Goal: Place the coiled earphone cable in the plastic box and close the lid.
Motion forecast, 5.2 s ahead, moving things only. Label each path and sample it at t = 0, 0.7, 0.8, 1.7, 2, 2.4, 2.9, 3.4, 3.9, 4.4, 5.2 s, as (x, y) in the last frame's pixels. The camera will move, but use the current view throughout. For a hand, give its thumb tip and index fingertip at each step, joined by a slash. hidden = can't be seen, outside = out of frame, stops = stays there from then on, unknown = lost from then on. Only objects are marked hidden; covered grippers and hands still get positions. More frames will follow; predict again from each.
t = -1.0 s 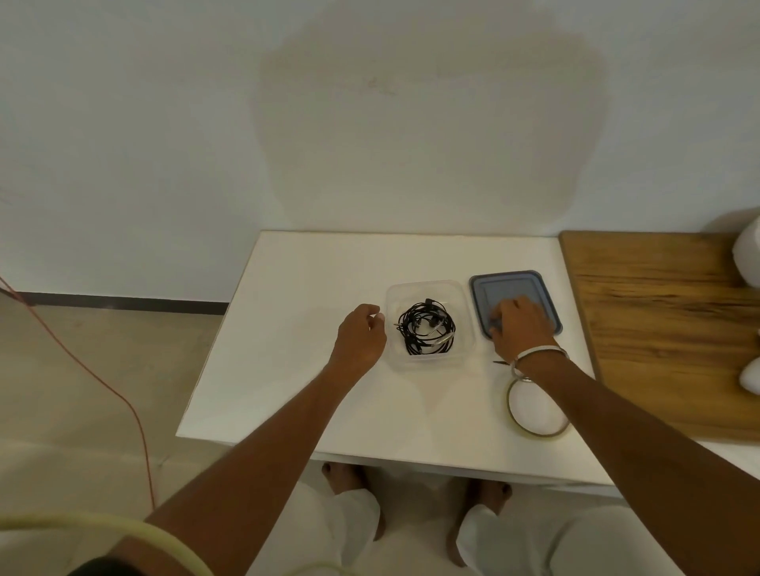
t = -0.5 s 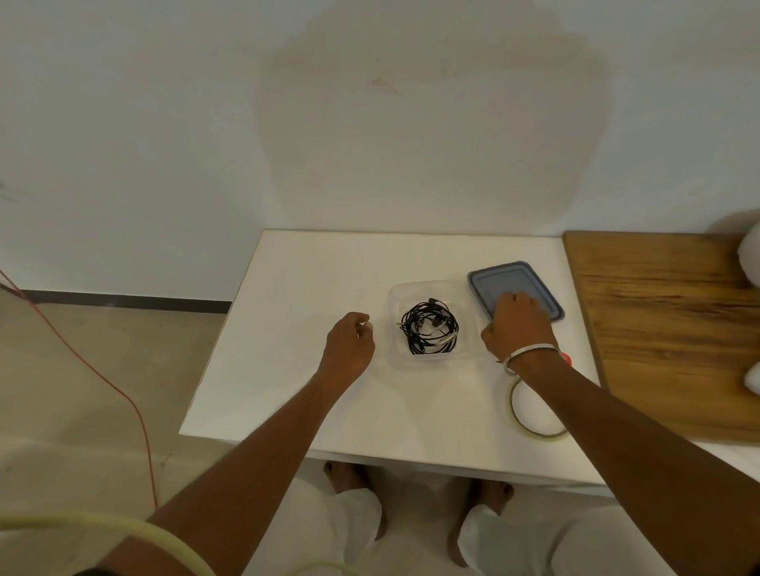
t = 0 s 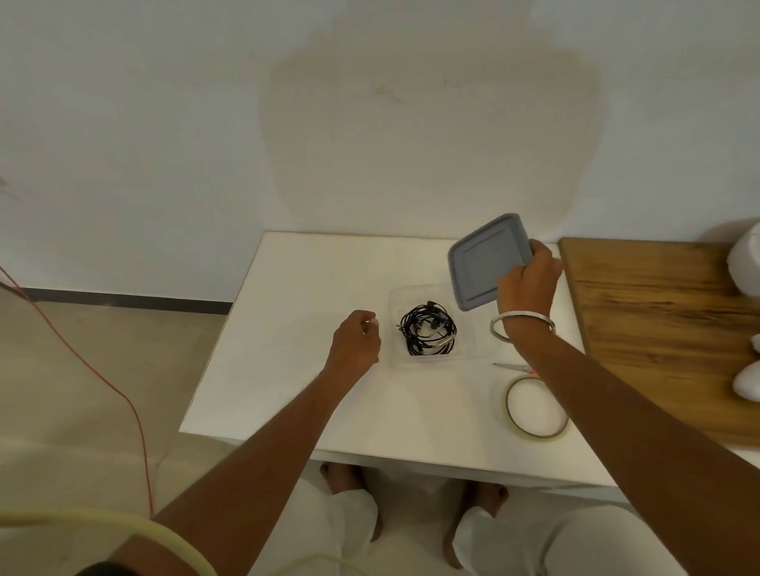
gray square lid: (490, 261) (432, 306) (434, 309) (430, 323) (429, 323) (430, 322) (435, 311) (477, 289) (544, 261) stops
clear plastic box with coiled black earphones: (430, 327) (430, 327) (430, 327) (430, 327) (430, 327) (431, 329) (435, 319) (477, 297) (543, 268) stops
red-handled scissors: (533, 369) (533, 369) (533, 369) (533, 369) (533, 369) (533, 369) (533, 369) (533, 369) (533, 369) (533, 369) (559, 356)
roll of clear tape: (537, 407) (537, 407) (537, 407) (537, 407) (537, 407) (537, 407) (537, 407) (537, 407) (537, 407) (537, 407) (532, 388)
left hand: (371, 321)/(375, 316) (399, 321)/(384, 308) (400, 323)/(384, 308) (393, 322)/(386, 307) (393, 323)/(386, 303) (403, 332)/(389, 294) (407, 330)/(391, 302) (445, 316)/(434, 285) (510, 297)/(509, 270) (511, 358)/(486, 344) (506, 362)/(508, 340)
right hand: (523, 267)/(531, 243) (476, 308)/(474, 307) (477, 312)/(482, 300) (467, 323)/(476, 314) (470, 324)/(476, 317) (467, 318)/(475, 328) (475, 309)/(476, 319) (513, 298)/(516, 295) (589, 286)/(584, 275) (548, 328)/(546, 319) (554, 349)/(559, 347)

